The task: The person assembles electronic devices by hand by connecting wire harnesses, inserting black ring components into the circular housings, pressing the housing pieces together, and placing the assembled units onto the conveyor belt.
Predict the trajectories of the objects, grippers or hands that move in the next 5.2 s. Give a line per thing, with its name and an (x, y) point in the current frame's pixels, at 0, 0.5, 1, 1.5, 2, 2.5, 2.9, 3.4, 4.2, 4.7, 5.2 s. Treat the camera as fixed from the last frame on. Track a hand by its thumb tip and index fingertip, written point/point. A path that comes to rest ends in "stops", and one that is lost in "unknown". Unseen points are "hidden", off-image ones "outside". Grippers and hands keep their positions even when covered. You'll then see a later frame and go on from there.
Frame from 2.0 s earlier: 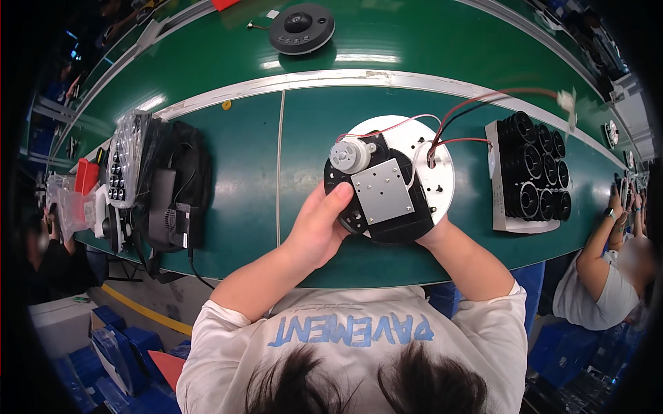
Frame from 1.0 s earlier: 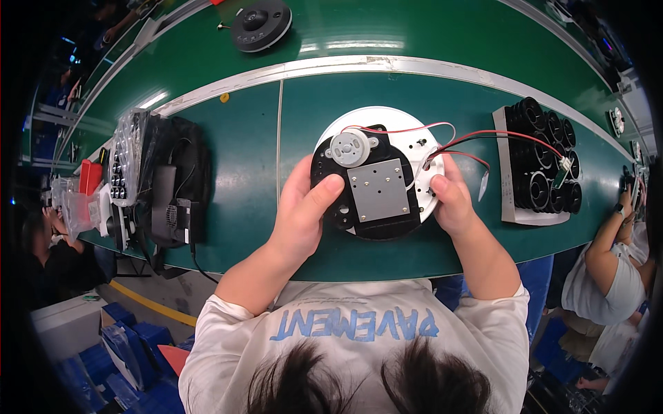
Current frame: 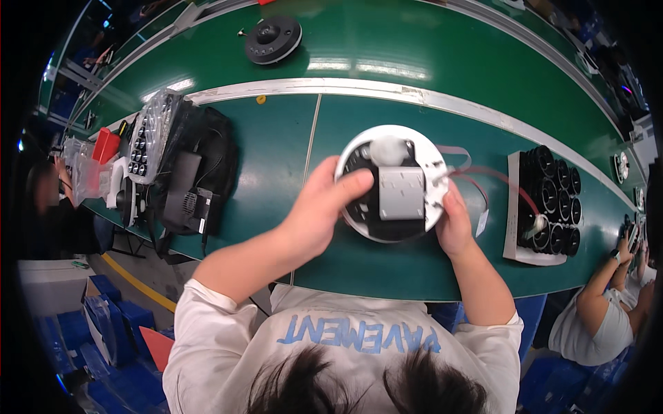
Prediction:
round black-and-white device with motor and wires: (392, 183) (360, 28) (201, 36) stops
left hand: (369, 174)/(367, 158) (352, 59)/(351, 32) (370, 87)/(364, 64) (432, 202)/(448, 173) (427, 207)/(437, 196) (430, 208)/(441, 198) (424, 211)/(434, 197) (425, 210)/(439, 197) (422, 208)/(438, 196) stops
right hand: (445, 195)/(423, 172) (398, 221)/(387, 207) (397, 224)/(387, 215) (437, 185)/(431, 180) (424, 197)/(416, 174) (427, 198)/(416, 179) (423, 199)/(413, 178) stops

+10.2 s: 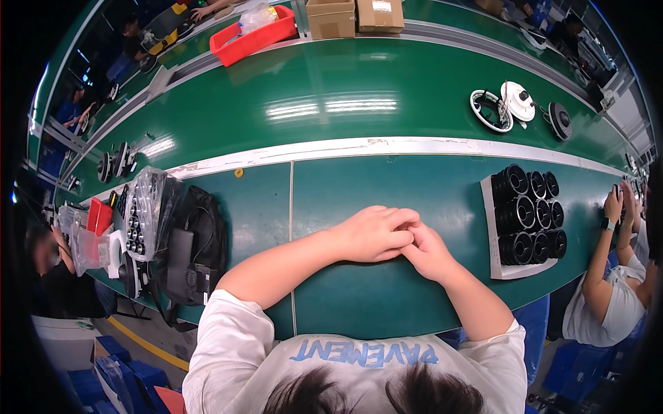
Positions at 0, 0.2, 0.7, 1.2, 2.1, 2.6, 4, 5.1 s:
circular housing with LED ring and circuit board: (490, 111) (490, 111) (490, 111) (490, 111) (490, 111) (431, 103) (339, 233) (237, 269)
white round cover with motor and lens: (518, 101) (518, 101) (518, 101) (518, 101) (518, 101) (518, 101) (338, 342) (333, 286)
left hand: (402, 250)/(404, 242) (401, 248)/(405, 241) (400, 249)/(406, 242) (407, 260)/(404, 243) (405, 180)/(401, 171) (400, 101)/(391, 110) (325, 191)/(361, 134) (271, 226)/(273, 210)
right hand: (399, 244)/(391, 227) (398, 243)/(392, 227) (396, 247)/(392, 235) (399, 246)/(393, 237) (395, 247)/(388, 239) (386, 253)/(378, 248) (423, 283)/(408, 198) (329, 245)/(318, 246)

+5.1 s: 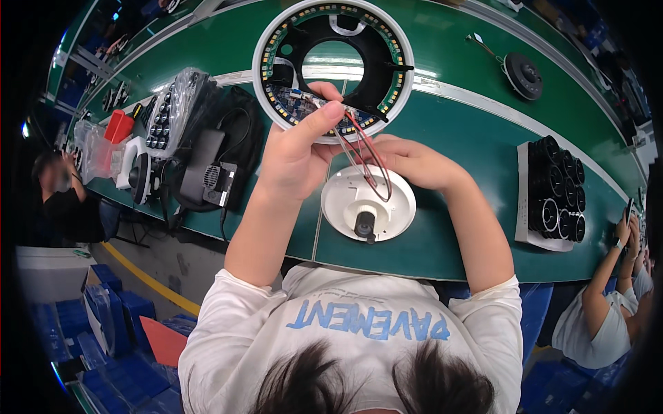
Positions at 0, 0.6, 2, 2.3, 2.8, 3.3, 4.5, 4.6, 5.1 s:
circular housing with LED ring and circuit board: (333, 72) (302, 81) (298, 77) (308, 79) (318, 79) (315, 84) (341, 93) (342, 94) (357, 91)
white round cover with motor and lens: (369, 203) (368, 214) (365, 193) (357, 209) (348, 213) (350, 187) (399, 187) (398, 189) (400, 194)
left hand: (332, 106)/(335, 95) (304, 119)/(315, 106) (307, 119)/(304, 101) (309, 127)/(311, 105) (322, 142)/(321, 114) (348, 158)/(326, 124) (348, 155)/(332, 127) (347, 153)/(332, 122) (350, 149)/(332, 119)
right hand: (373, 158)/(358, 162) (370, 173)/(370, 169) (382, 162)/(365, 160) (387, 201)/(349, 164) (368, 163)/(356, 169) (380, 155)/(387, 128) (388, 166)/(374, 159) (388, 168)/(375, 160) (382, 163)/(375, 156)

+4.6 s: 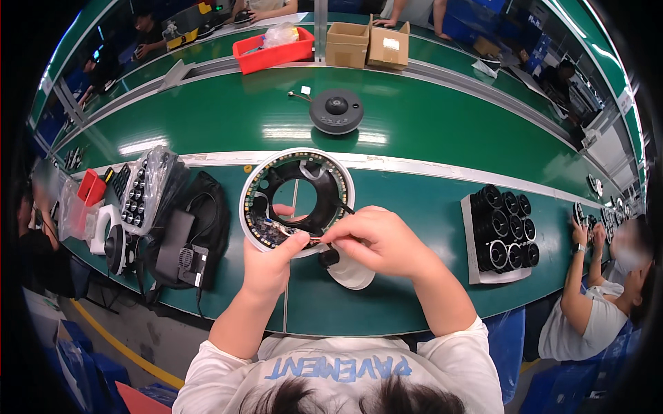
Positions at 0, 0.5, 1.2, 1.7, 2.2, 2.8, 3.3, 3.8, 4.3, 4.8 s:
circular housing with LED ring and circuit board: (297, 202) (299, 197) (296, 194) (302, 196) (306, 201) (325, 209) (328, 214) (327, 213) (311, 208) (305, 209)
white round cover with motor and lens: (350, 266) (351, 270) (352, 249) (356, 251) (355, 255) (360, 269) (355, 276) (350, 282) (357, 259) (399, 226)
black plastic ring insert: (492, 197) (492, 197) (492, 197) (488, 194) (490, 194) (366, 207) (330, 214) (331, 213) (310, 208) (306, 209)
left hand: (305, 238)/(290, 211) (307, 234)/(289, 207) (304, 231)/(284, 197) (313, 238)/(285, 191) (312, 243)/(291, 200) (333, 246)/(314, 206) (337, 248)/(327, 212) (332, 252)/(319, 212) (308, 247)/(293, 212) (304, 248)/(295, 215)
right hand: (341, 248)/(329, 242) (336, 243)/(329, 239) (409, 239)/(407, 232) (483, 205)/(494, 183) (483, 200)/(492, 179) (371, 234)/(366, 188) (354, 247)/(346, 230) (359, 257)/(354, 241) (357, 298)/(338, 286) (384, 253)/(364, 234)

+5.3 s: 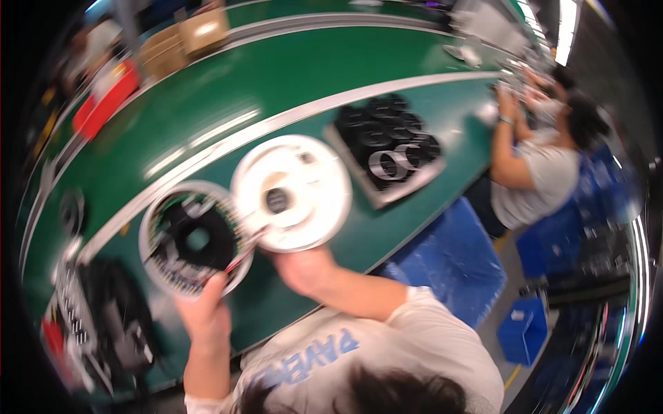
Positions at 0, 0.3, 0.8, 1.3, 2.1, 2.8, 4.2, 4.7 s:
circular housing with LED ring and circuit board: (196, 240) (233, 239) (220, 252) (242, 242) (237, 253) (242, 252) hidden hidden
white round cover with motor and lens: (291, 194) (324, 215) (263, 230) (304, 233) (281, 238) (281, 229) (268, 225) (275, 237)
black plastic ring insert: (197, 239) (232, 239) (240, 239) (248, 240) hidden hidden hidden hidden
left hand: (221, 280)/(189, 249) (257, 274)/(226, 236) (268, 276)/(235, 237) (270, 277)/(231, 241) (281, 284)/(226, 243) (279, 293)/(237, 233) (245, 262)/(256, 236) (253, 276)/(253, 240)
right hand: (281, 227)/(277, 198) (320, 240)/(310, 217) (290, 232)/(297, 197) (313, 244)/(315, 196) (294, 252)/(300, 188) (301, 237)/(300, 183) unknown

